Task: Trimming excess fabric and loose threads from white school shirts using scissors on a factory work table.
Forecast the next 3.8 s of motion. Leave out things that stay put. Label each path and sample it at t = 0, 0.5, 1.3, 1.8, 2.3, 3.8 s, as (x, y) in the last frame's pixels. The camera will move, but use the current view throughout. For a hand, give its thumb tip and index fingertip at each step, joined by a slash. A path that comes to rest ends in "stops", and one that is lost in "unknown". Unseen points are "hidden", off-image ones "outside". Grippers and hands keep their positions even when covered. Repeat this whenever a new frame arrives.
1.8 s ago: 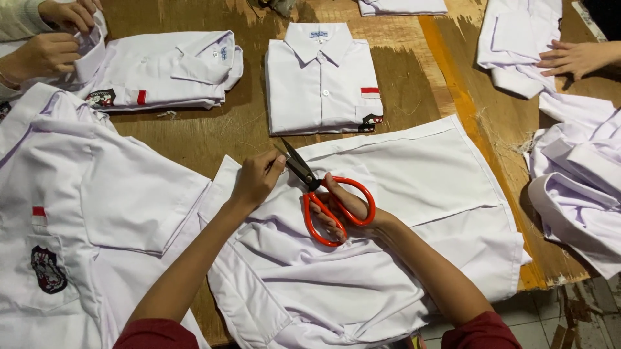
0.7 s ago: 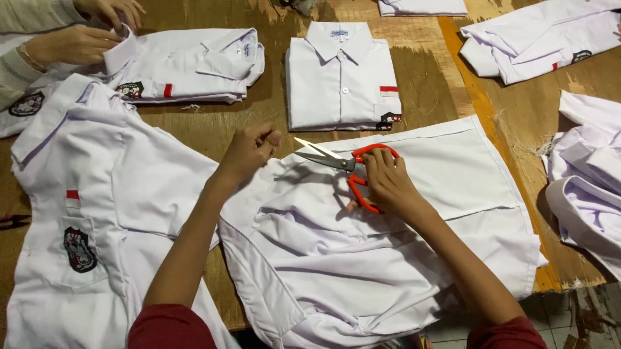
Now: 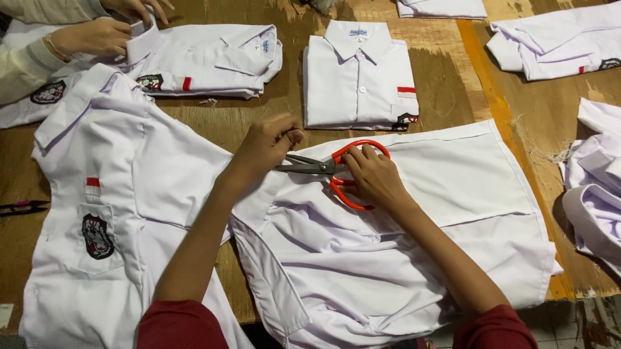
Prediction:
red-handled scissors: (335, 169) (322, 167) (404, 175) stops
left hand: (302, 131)/(298, 143) (307, 135)/(302, 148) (292, 138)/(295, 137) (316, 159)/(308, 158) (272, 135)/(280, 112) (287, 162)/(280, 161)
right hand: (337, 185)/(346, 161) (326, 185)/(334, 160) (404, 194)/(414, 171) (406, 193)/(415, 171) (407, 192)/(416, 168) (401, 193)/(416, 176)

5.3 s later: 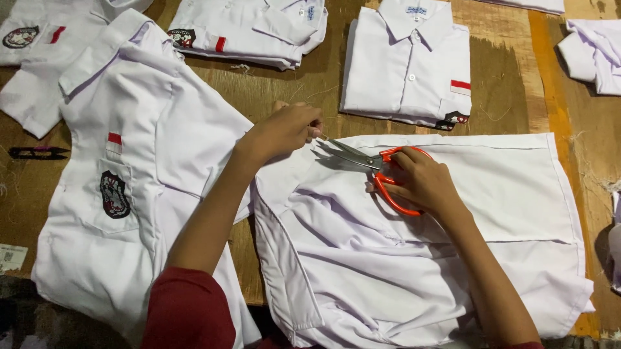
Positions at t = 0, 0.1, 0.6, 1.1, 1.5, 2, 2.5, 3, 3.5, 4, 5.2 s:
red-handled scissors: (379, 164) (372, 162) (360, 145) (370, 142) (361, 142) (358, 146) (359, 146) (449, 137) (449, 215) (515, 196) outside
white school shirt with badge: (408, 240) (408, 240) (408, 236) (410, 234) (412, 234) (410, 232) (411, 234) (414, 237) (417, 238) (412, 257) (386, 258)
left hand: (318, 132)/(315, 132) (318, 132)/(315, 131) (320, 134)/(316, 134) (313, 127)/(310, 132) (317, 136)/(310, 139) (320, 140)/(313, 144) (317, 134)/(317, 137) (304, 119)/(319, 93) (340, 135)/(336, 134) (345, 219)/(363, 223) (325, 231)/(339, 217)
right hand: (379, 189)/(391, 160) (373, 185)/(385, 158) (362, 162)/(371, 134) (377, 156)/(382, 129) (365, 158)/(370, 131) (362, 162)/(366, 138) (364, 160)/(369, 140) (447, 158)/(460, 132) (461, 233)/(455, 215) (493, 204)/(502, 202) (578, 204)/(607, 219)

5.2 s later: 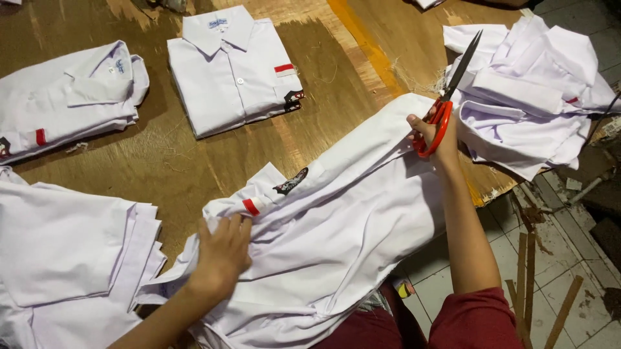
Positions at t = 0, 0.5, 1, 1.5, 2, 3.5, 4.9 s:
red-handled scissors: (444, 102) (468, 105) (454, 127) (429, 135) (439, 134) (438, 133) (456, 114)
white school shirt with badge: (315, 238) (294, 207) (304, 227) (307, 226) (298, 216) (290, 215) (298, 209)
left hand: (240, 249)/(245, 229) (158, 146)/(198, 121) (206, 258)/(219, 225) (351, 187)/(355, 182) (383, 152)/(385, 142) (380, 166)/(384, 160) (346, 122)/(347, 111)
right hand: (410, 116)/(432, 116) (424, 111)/(444, 113) (421, 144)/(440, 150) (421, 153)/(433, 149) (425, 149)/(440, 143) (427, 150)/(441, 143) (439, 118)/(443, 120)

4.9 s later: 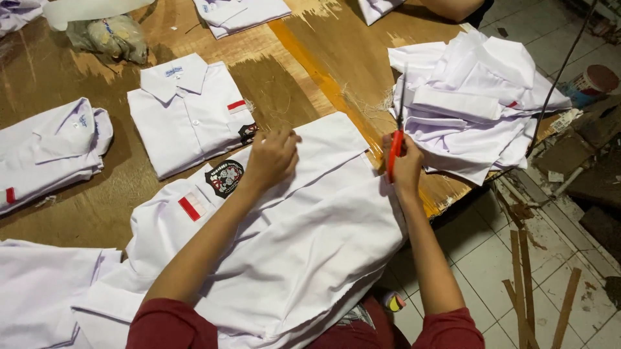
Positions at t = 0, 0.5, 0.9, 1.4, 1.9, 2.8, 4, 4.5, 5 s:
red-handled scissors: (399, 133) (366, 193) (353, 226) (354, 224) (340, 208) (356, 191) (350, 194) (321, 187) (331, 198)
left hand: (295, 151)/(295, 142) (315, 185)/(309, 183) (310, 178)/(306, 188) (312, 179)/(312, 185) (309, 187)/(314, 190) (290, 169)/(294, 173) (288, 166)/(292, 169) (297, 168)/(300, 172) (301, 175)/(301, 180)
right hand: (383, 138)/(389, 138) (402, 199)/(340, 200) (381, 212)/(345, 249) (377, 211)/(349, 252) (358, 196)/(333, 232) (349, 212)/(362, 205) (357, 214)/(367, 199) (325, 208)/(338, 190) (338, 216)/(347, 199)

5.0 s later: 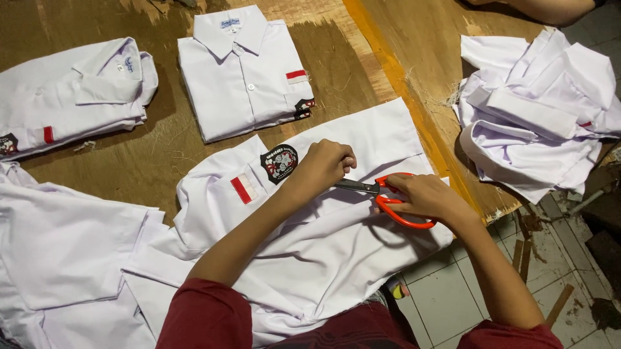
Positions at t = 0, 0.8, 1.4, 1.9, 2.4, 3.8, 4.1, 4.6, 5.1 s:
red-handled scissors: (378, 190) (391, 196) (377, 234) (369, 240) (359, 230) (378, 214) (364, 209) (374, 205) (347, 199)
left hand: (354, 162)/(352, 167) (273, 130)/(285, 113) (323, 195)/(316, 199) (326, 190)/(317, 193) (329, 199)/(323, 201) (317, 182)/(312, 184) (324, 186)/(319, 187) (322, 187)/(317, 188) (323, 187)/(320, 192)
right hand: (385, 210)/(394, 193) (395, 214)/(406, 207) (395, 222)/(374, 259) (389, 229)/(365, 268) (376, 217)/(351, 253) (382, 261)/(394, 212) (371, 258)/(378, 206) (384, 254)/(390, 206) (357, 229)/(354, 189)

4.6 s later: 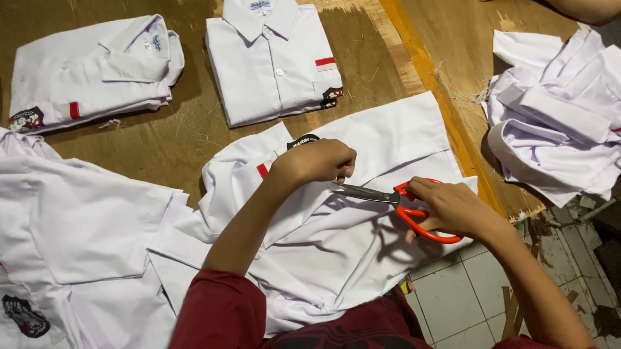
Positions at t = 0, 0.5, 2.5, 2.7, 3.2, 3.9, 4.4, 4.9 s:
red-handled scissors: (397, 199) (369, 191) (382, 232) (369, 239) (367, 245) (358, 250) (344, 239) (343, 239)
left hand: (347, 177)/(341, 178) (349, 178)/(346, 182) (300, 171)/(307, 170) (317, 207)/(310, 203) (313, 214)/(305, 213) (321, 216)/(321, 213) (320, 219)/(320, 218) (320, 219)/(318, 220)
right hand: (406, 248)/(413, 200) (379, 221)/(376, 181) (404, 231)/(376, 261) (389, 232)/(362, 267) (384, 235)/(363, 277) (371, 239)/(359, 282) (358, 230)/(343, 269) (357, 230)/(346, 269)

